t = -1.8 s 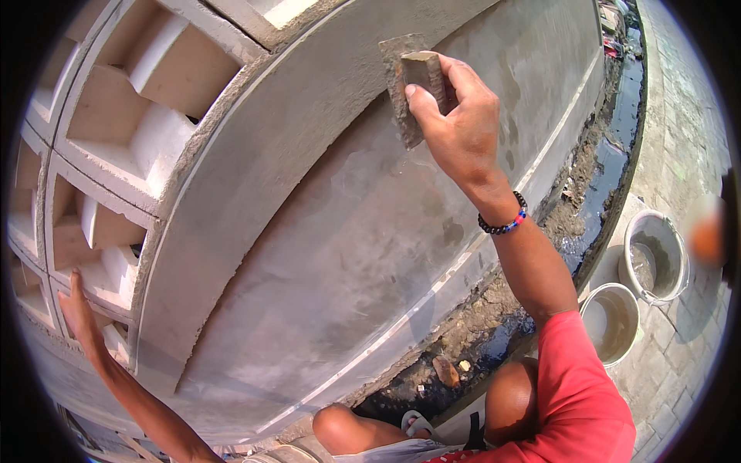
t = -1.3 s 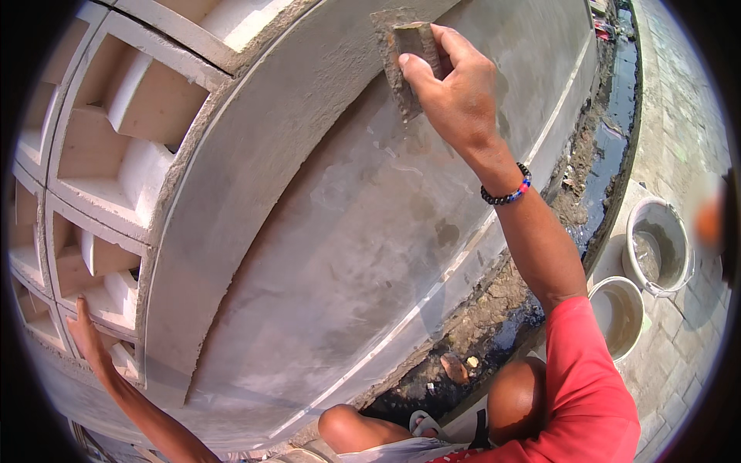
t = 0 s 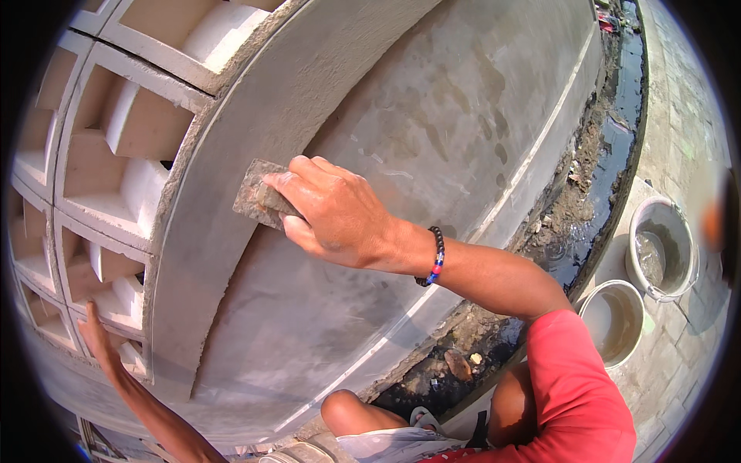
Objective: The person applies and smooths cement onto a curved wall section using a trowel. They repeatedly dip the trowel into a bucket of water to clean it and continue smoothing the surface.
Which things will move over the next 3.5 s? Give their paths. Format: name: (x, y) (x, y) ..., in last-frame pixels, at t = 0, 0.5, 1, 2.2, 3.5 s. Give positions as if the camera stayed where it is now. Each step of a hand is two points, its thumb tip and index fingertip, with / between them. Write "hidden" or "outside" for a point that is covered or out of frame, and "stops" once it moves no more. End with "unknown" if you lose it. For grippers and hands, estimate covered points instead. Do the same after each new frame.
small rectangular trowel: (269, 194) (304, 139) (447, 2) outside outside
right hand: (294, 215)/(276, 179) (324, 162)/(314, 125) outside outside outside

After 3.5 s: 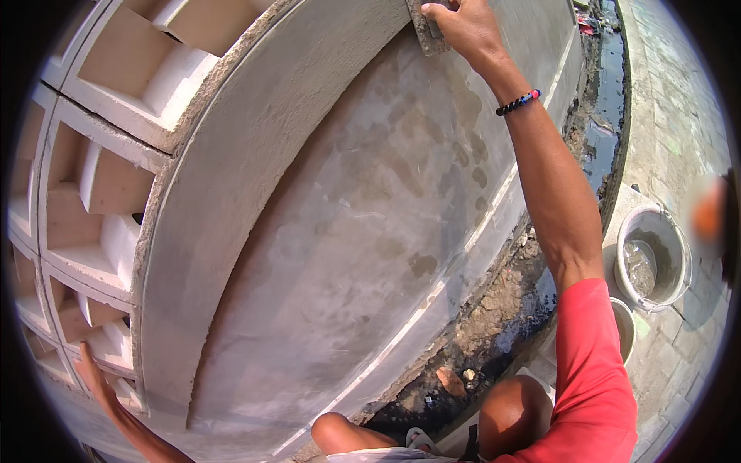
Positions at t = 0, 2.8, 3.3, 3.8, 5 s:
small rectangular trowel: (430, 17) (587, 340) (604, 259) (469, 29) (406, 24)
right hand: (428, 1)/(427, 0) (587, 340)/(585, 336) (622, 262)/(598, 230) (471, 29)/(473, 12) (407, 20)/(410, 1)

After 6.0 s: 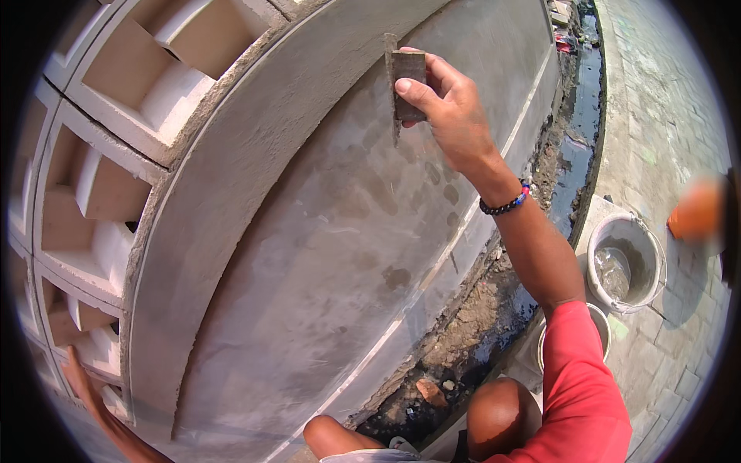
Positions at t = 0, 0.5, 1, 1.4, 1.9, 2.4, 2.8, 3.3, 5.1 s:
small rectangular trowel: (402, 87) (435, 33) (333, 168) (380, 55) (346, 94) (306, 130) (379, 125) (274, 194) (269, 235)
right hand: (405, 83)/(393, 72) (448, 30)/(435, 25) (345, 154)/(341, 133) (380, 63)/(383, 50) (350, 96)/(354, 76) (317, 130)/(324, 103) (395, 124)/(384, 109) (282, 193)/(274, 178) (286, 244)/(267, 213)

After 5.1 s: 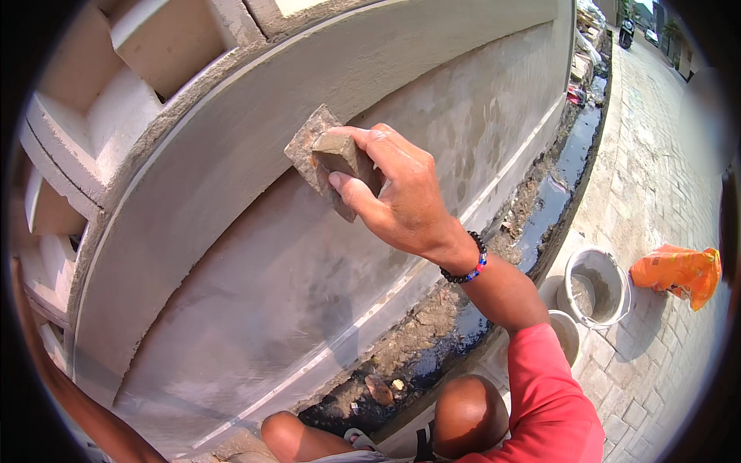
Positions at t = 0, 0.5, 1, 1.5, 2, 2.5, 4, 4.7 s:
small rectangular trowel: (331, 162) (476, 46) (494, 82) (472, 48) (451, 101) (294, 167) (172, 313) (391, 348)
right hand: (347, 177)/(340, 137) (480, 39)/(475, 34) (505, 83)/(495, 74) (498, 47)/(481, 38) (460, 103)/(454, 96) (312, 196)/(311, 181) (201, 326)/(184, 304) (398, 352)/(391, 330)

